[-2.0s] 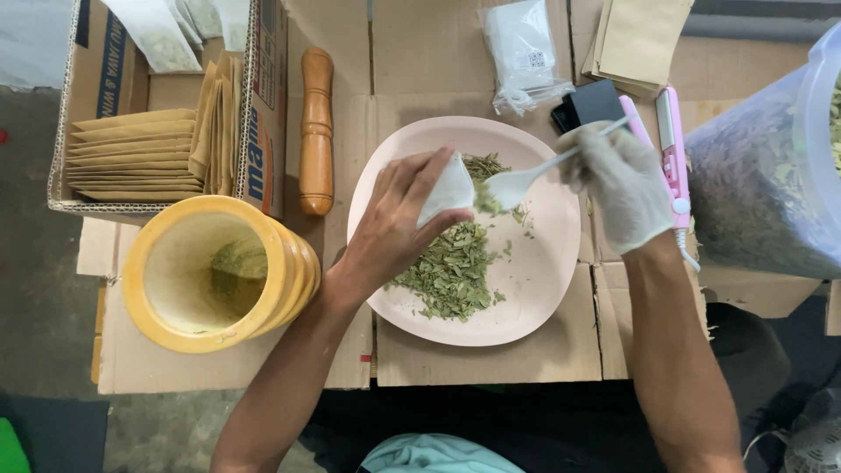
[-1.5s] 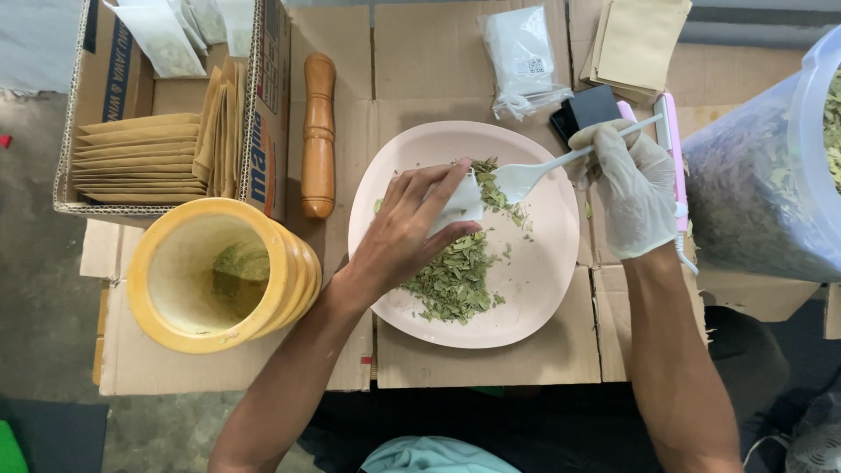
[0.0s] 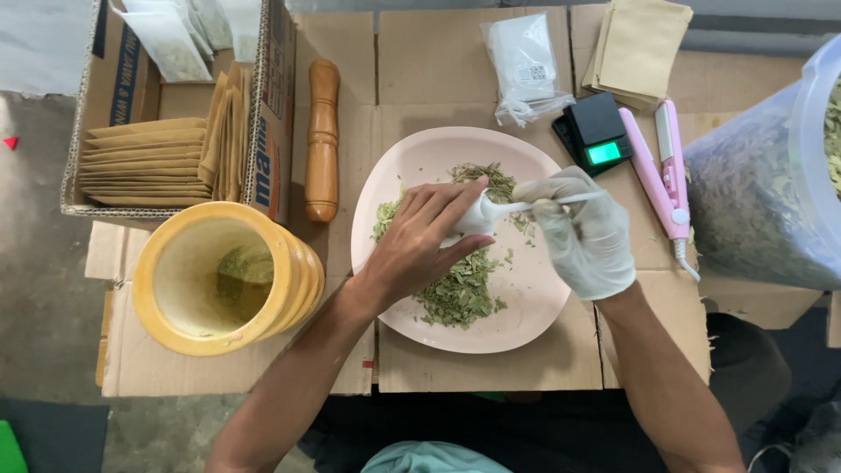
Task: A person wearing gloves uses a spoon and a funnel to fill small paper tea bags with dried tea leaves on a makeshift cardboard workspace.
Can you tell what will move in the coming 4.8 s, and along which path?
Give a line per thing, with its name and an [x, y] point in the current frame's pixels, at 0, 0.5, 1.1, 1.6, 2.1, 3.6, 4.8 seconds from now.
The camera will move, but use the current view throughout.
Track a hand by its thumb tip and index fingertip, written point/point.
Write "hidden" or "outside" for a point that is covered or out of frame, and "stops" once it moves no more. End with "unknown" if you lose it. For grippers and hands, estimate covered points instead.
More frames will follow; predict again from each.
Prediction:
white plastic spoon: [528, 206] [540, 185] [518, 195] [505, 215] [563, 167] [526, 194] [526, 183]
small white tea bag: [474, 217] [463, 211] [446, 196] [451, 200] [457, 208] [464, 217] [459, 205]
left hand: [490, 245]/[489, 182] [476, 232]/[476, 171] [462, 210]/[459, 152] [465, 218]/[461, 162] [470, 227]/[464, 169] [479, 242]/[481, 176] [479, 237]/[478, 181]
right hand: [533, 196]/[519, 191] [571, 166]/[545, 169] [533, 168]/[520, 182] [514, 183]/[508, 202] [614, 135]/[584, 148] [538, 177]/[523, 181] [552, 162]/[533, 168]

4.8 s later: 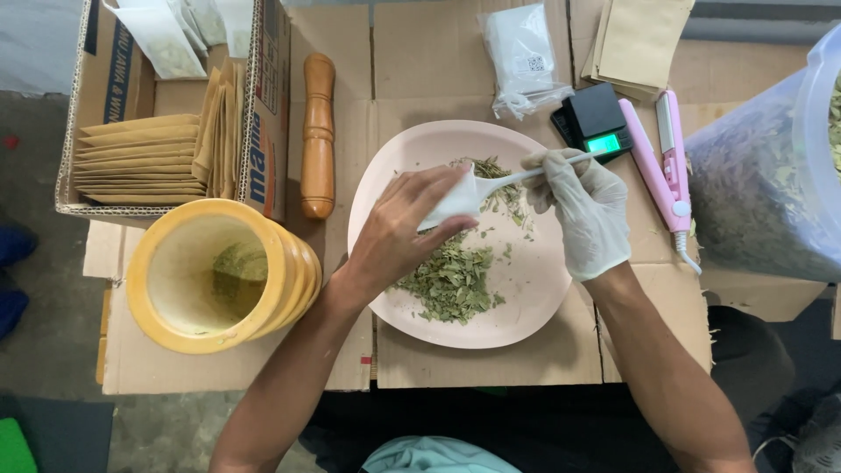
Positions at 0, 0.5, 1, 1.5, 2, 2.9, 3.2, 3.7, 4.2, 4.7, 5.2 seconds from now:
white plastic spoon: [523, 176] [549, 168] [478, 209] [543, 183] [495, 201] [524, 186] [560, 161] [542, 188] [573, 162] [513, 173] [497, 202]
small white tea bag: [455, 200] [441, 192] [424, 175] [429, 177] [431, 180] [440, 188] [452, 195] [467, 206] [449, 193] [434, 182] [438, 184]
left hand: [475, 232]/[473, 175] [461, 214]/[453, 164] [450, 194]/[429, 145] [448, 199]/[432, 151] [453, 197]/[439, 153] [461, 215]/[451, 161] [465, 223]/[459, 162] [481, 234]/[472, 174] [460, 219]/[456, 162] [455, 203]/[441, 150] [458, 204]/[446, 153]
right hand: [548, 155]/[529, 161] [600, 138]/[563, 147] [490, 201]/[480, 202] [562, 169]/[550, 170] [508, 182]/[506, 186] [558, 157]/[545, 170] [607, 134]/[577, 141] [562, 182]/[555, 173] [627, 143]/[604, 139] [534, 156]/[520, 158] [511, 179]/[507, 189]

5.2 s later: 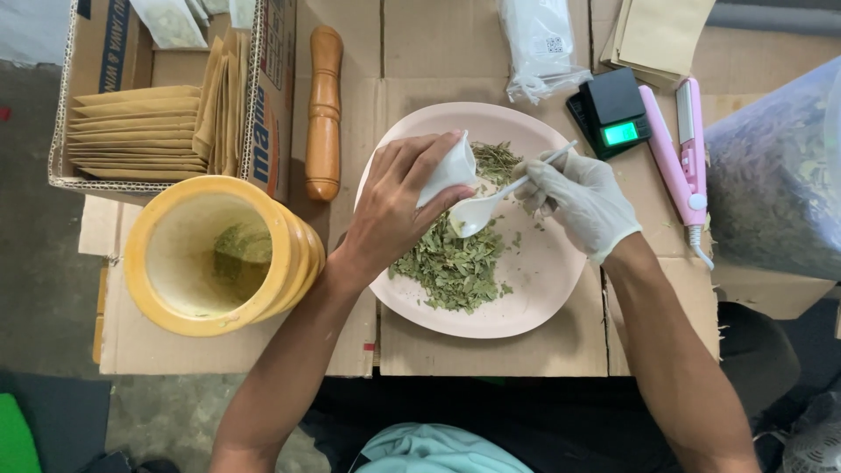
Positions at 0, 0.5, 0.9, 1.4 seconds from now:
white plastic spoon: [509, 189] [534, 176] [505, 193] [537, 173]
right hand: [524, 166]/[520, 176] [559, 152]/[546, 160] [519, 171]/[512, 180] [564, 145]/[550, 157]

